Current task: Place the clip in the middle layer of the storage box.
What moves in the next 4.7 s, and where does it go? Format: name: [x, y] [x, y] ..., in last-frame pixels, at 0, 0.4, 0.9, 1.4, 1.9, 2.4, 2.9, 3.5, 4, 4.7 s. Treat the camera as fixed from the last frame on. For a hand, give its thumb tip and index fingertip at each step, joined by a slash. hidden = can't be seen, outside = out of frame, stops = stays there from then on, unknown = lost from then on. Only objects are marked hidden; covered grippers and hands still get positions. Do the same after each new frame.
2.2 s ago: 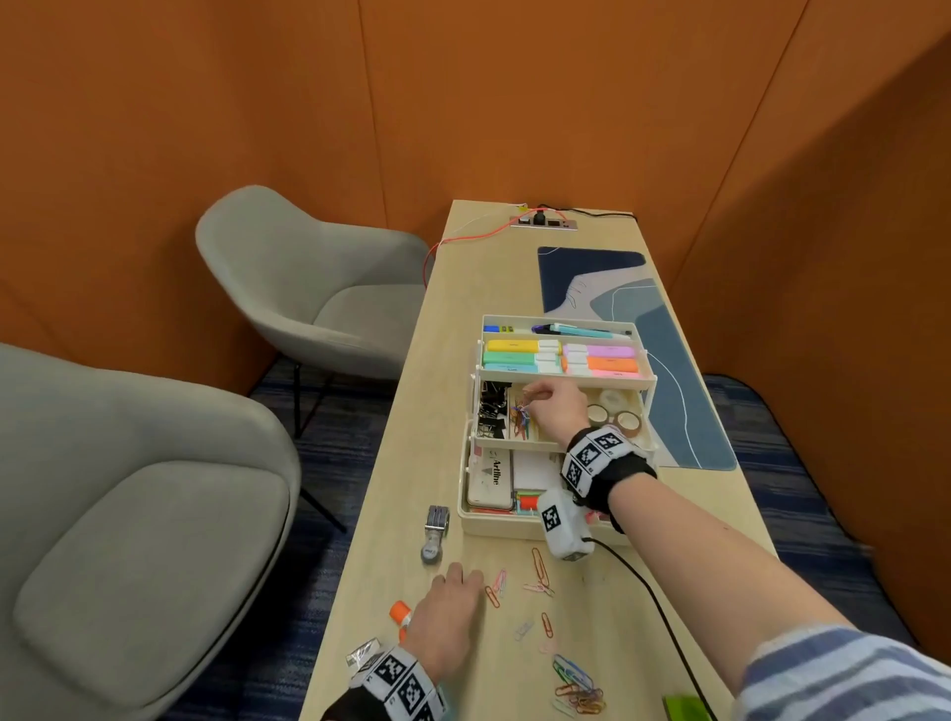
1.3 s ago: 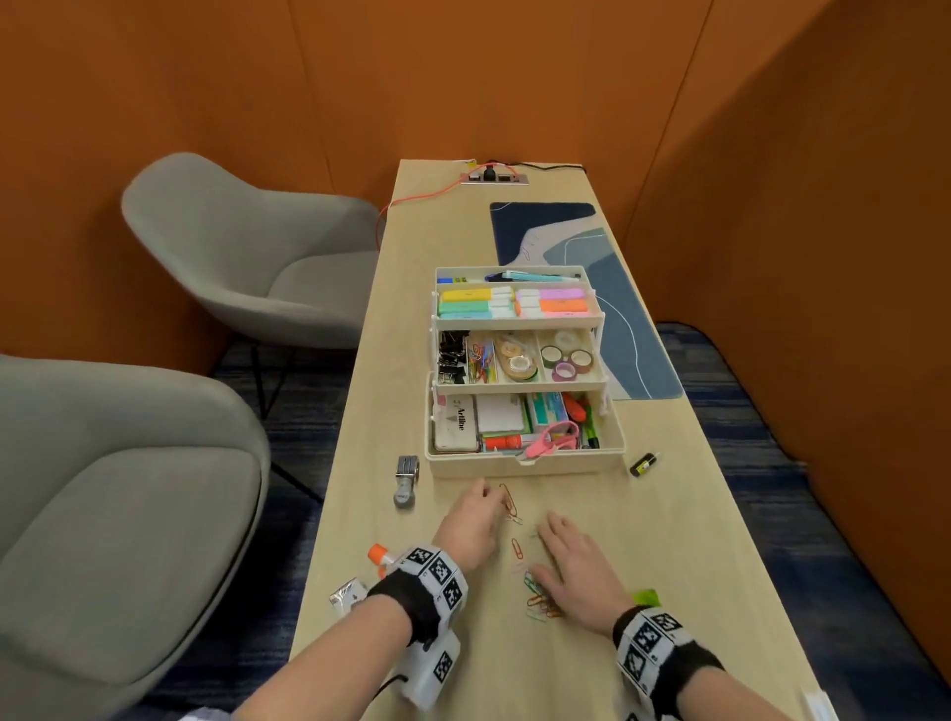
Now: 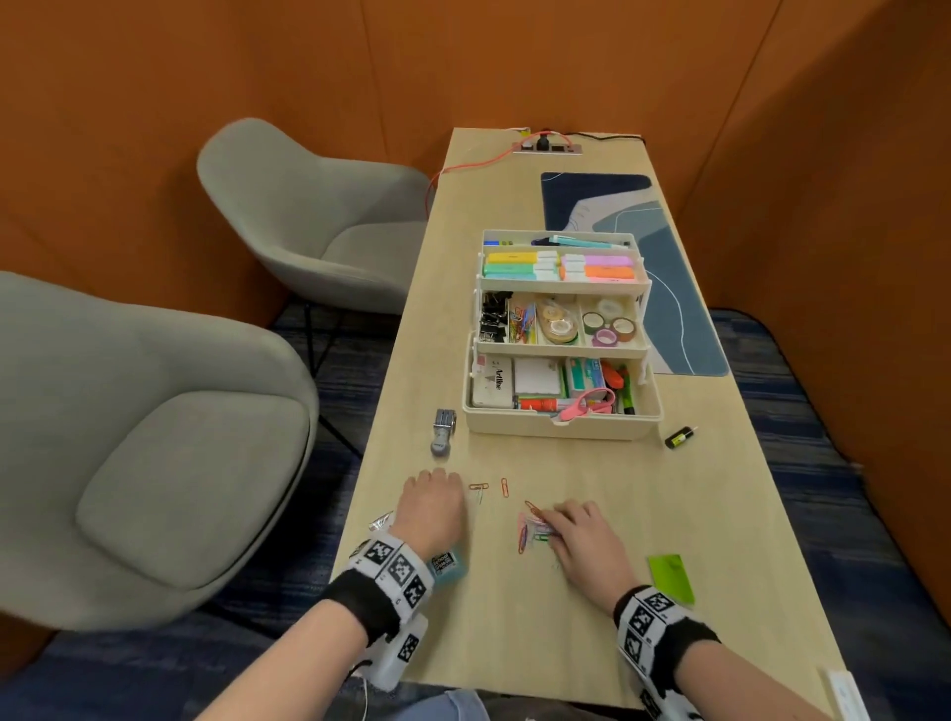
orange-capped glue stick: [437, 512] [449, 518] [446, 472] [446, 472] [444, 482] stops
bunch of coloured paper clips: [533, 532] [521, 541] [534, 540] [546, 539] [558, 537] [543, 533] [521, 471] [523, 309] [523, 327] [522, 320]
small bunch of paper clips: hidden hidden hidden hidden hidden hidden [557, 501] [565, 459] [538, 311] hidden
left hand: [448, 506]/[452, 482] [453, 517]/[430, 484] [434, 481]/[429, 475] [435, 473]/[429, 461] [550, 562]/[540, 486] [518, 515]/[531, 512] [525, 479]/[515, 474] [529, 307]/[521, 302] [514, 321]/[523, 327] [533, 332]/[531, 312]
right hand: [549, 546]/[539, 519] [524, 522]/[509, 498] [514, 514]/[495, 498] [494, 519]/[490, 477] [560, 578]/[576, 504] [569, 539]/[558, 534] [570, 514]/[564, 513] [572, 475]/[568, 472] [540, 315]/[540, 309] [558, 368]/[541, 353]

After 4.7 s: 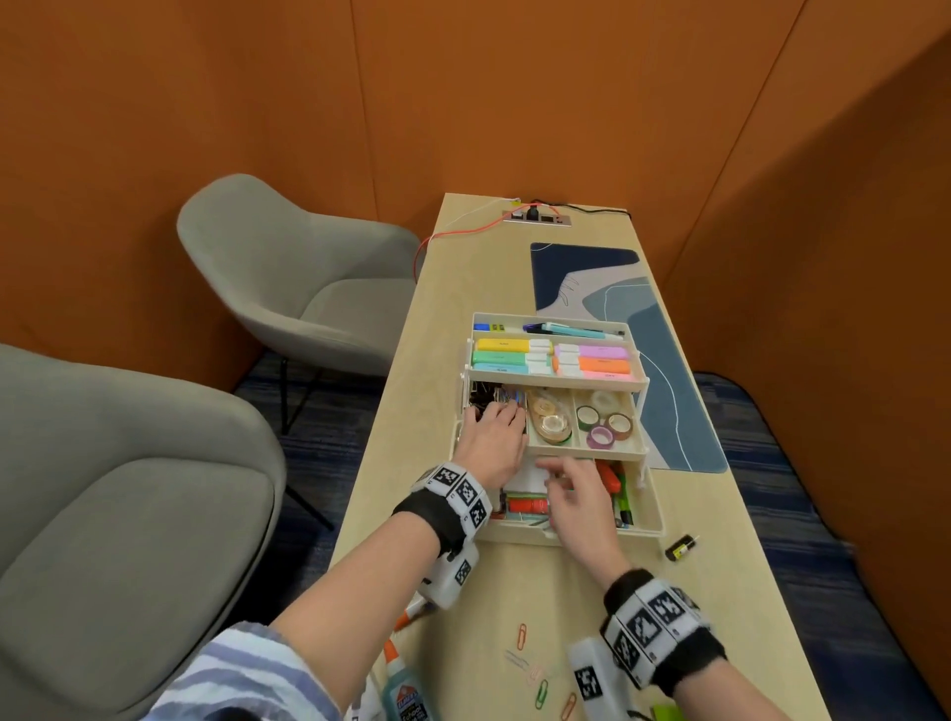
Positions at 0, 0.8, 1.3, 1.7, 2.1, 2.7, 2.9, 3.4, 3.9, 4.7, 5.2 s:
green paper clip: [541, 694] [547, 711] [551, 720] outside hidden hidden hidden hidden hidden hidden hidden
red paper clip: [569, 706] hidden hidden hidden [629, 677] [638, 675] [647, 684] [626, 668] [615, 661] [607, 649] hidden
left hand: [523, 431]/[521, 406] [517, 482]/[527, 461] [461, 586]/[474, 571] [494, 645]/[505, 636] [563, 702]/[571, 681] [553, 695]/[545, 712] [556, 685]/[547, 703] [512, 678]/[535, 674] [506, 614]/[516, 606] [525, 458]/[532, 454] [501, 416]/[514, 417]
right hand: [551, 480]/[533, 462] [517, 693]/[507, 615] outside [574, 704]/[569, 698] [631, 678]/[624, 674] [637, 675]/[637, 669] [646, 689]/[646, 684] [626, 672]/[625, 667] [614, 667]/[615, 664] [611, 658]/[609, 654] [570, 563]/[568, 557]

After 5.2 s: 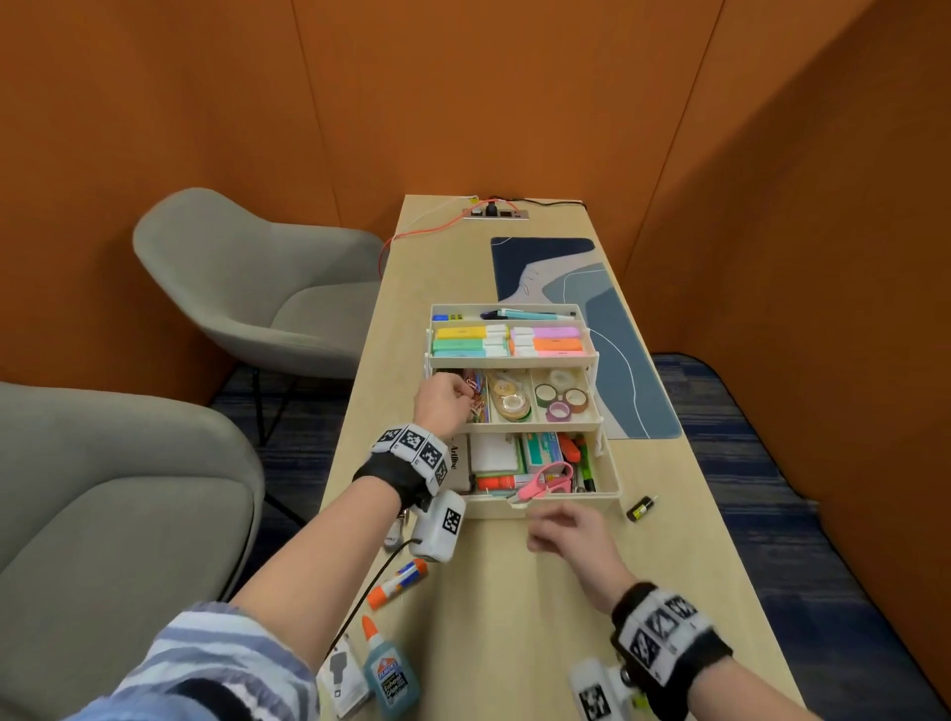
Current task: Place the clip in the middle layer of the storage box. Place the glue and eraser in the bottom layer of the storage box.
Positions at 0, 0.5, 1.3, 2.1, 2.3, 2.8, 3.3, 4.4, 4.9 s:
grey date stamp: [394, 534] [394, 534] [394, 534] [394, 534] [394, 534] [394, 515] [391, 499] [469, 468] [450, 466]
green sticky note pad: [640, 691] [640, 691] [640, 663] [522, 507] [486, 463] [495, 446] [503, 446] stops
small black and yellow eraser: [640, 508] [640, 508] [640, 508] [640, 508] [640, 508] [640, 508] [640, 508] [653, 475] [516, 499]
left hand: [462, 398]/[475, 398] [413, 476]/[425, 474] [465, 544]/[475, 549] [370, 520]/[383, 526] [362, 518]/[373, 525] [402, 523]/[378, 527] [386, 501]/[374, 513] [451, 462]/[453, 457] [436, 452]/[433, 442]
right hand: [532, 527]/[530, 522] [487, 391]/[472, 384] [629, 657]/[635, 611] [516, 499]/[517, 479] [500, 453]/[493, 448] [511, 449]/[505, 453] [560, 482]/[543, 472] [652, 488]/[655, 478] [518, 498]/[525, 491]

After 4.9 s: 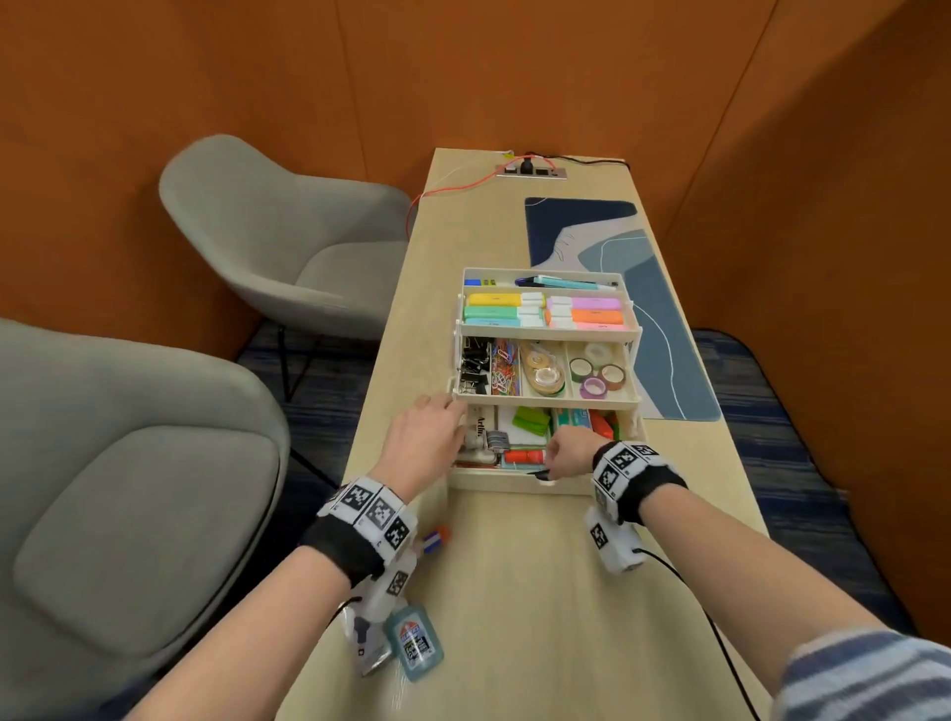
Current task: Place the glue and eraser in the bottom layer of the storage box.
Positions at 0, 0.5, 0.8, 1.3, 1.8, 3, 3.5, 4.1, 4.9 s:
orange-capped glue stick: [431, 543] [436, 539] [435, 544] [472, 491] [545, 451] [557, 469] [549, 472] stops
blue liquid glue bottle: [413, 639] [413, 639] [413, 639] [413, 639] [413, 639] [413, 639] [413, 639] [410, 643] [535, 579]
small white and purple packet: [369, 644] [369, 644] [369, 644] [369, 644] [369, 644] [369, 644] [369, 644] [363, 643] [479, 468]
pink scissors: [567, 464] [563, 468] [561, 470] [570, 469] [608, 453] [622, 451] [577, 462] [595, 464] [595, 464]
left hand: [466, 423]/[463, 413] [434, 545]/[426, 524] [423, 541]/[423, 530] [466, 492]/[465, 481] [535, 449]/[537, 443] [539, 455]/[541, 449] [487, 443]/[488, 443] [372, 580]/[353, 563] [493, 470]/[480, 430]
right hand: [547, 474]/[553, 467] [554, 463]/[557, 461] [568, 452]/[570, 443] [584, 451]/[588, 445] [616, 440]/[623, 442] [639, 436]/[637, 434] [584, 451]/[590, 453] [422, 661]/[397, 592] [534, 600]/[518, 547]

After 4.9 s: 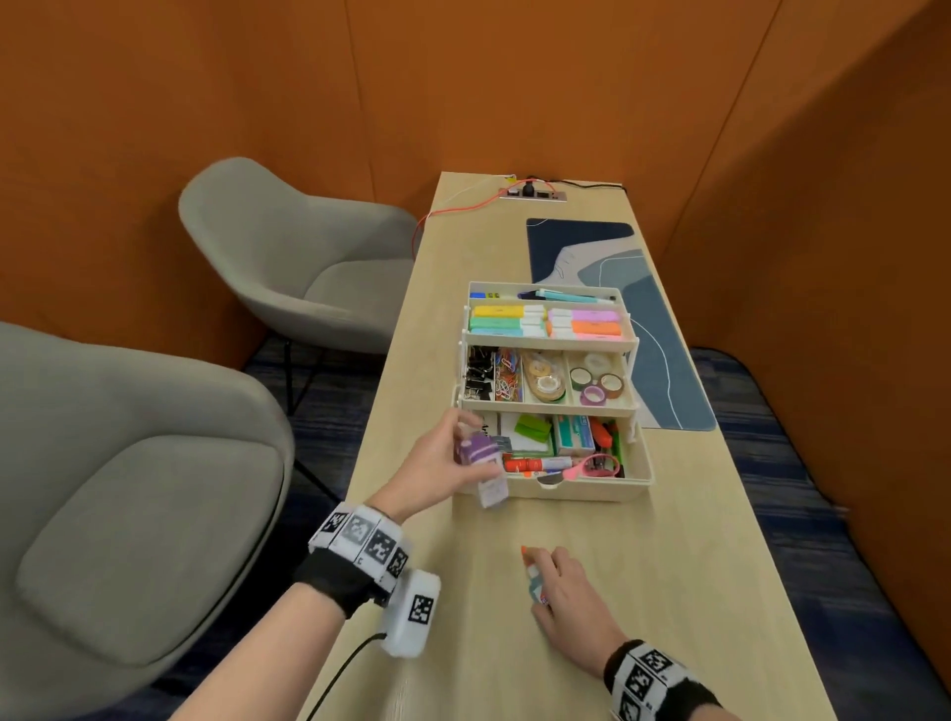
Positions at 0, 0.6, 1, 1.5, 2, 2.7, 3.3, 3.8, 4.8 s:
blue liquid glue bottle: [536, 580] [540, 583] [558, 588] [570, 474] [488, 425] [481, 424] [481, 424] [481, 424] hidden
left hand: [497, 469]/[484, 432] [507, 461]/[511, 457] [512, 464]/[489, 444] [490, 449]/[480, 456] [426, 488]/[436, 470] [462, 448]/[450, 437] [450, 454]/[451, 442] [442, 550]/[438, 525] [424, 344]/[458, 377]
right hand: [536, 601]/[520, 549] [538, 600]/[522, 545] [549, 613]/[545, 574] [581, 450]/[583, 458] [506, 418]/[505, 414] [540, 437]/[531, 424] [636, 457]/[642, 458] [661, 571]/[658, 556] [700, 389]/[649, 423]

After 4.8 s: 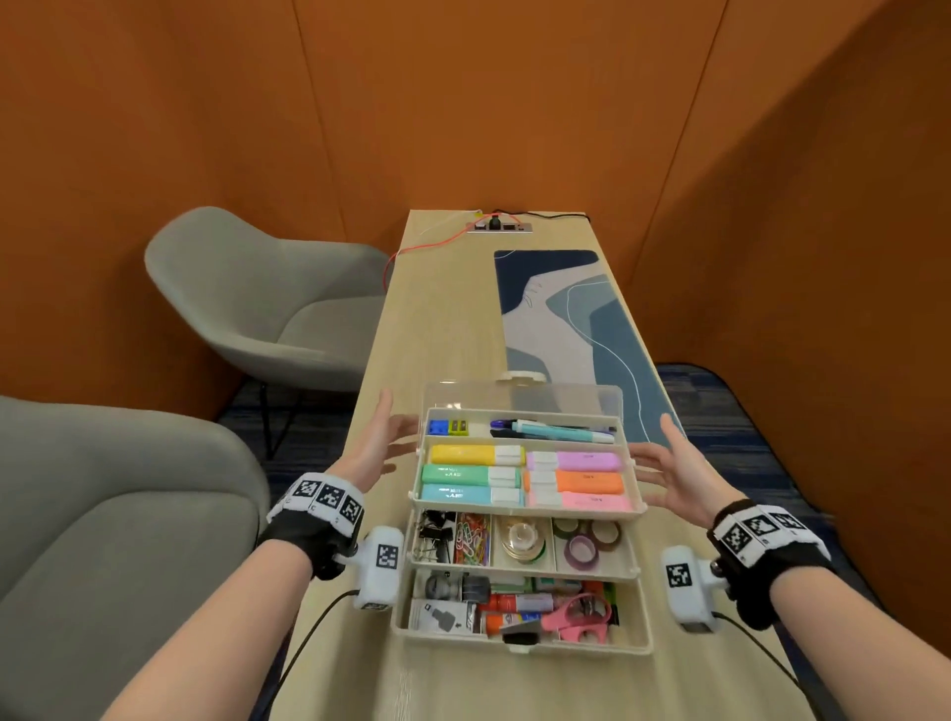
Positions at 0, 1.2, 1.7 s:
left hand: [385, 387]/[424, 416] [463, 536]/[430, 527] [467, 498]/[437, 500]
right hand: [661, 414]/[616, 450] [615, 546]/[602, 547] [519, 559]/[542, 542]

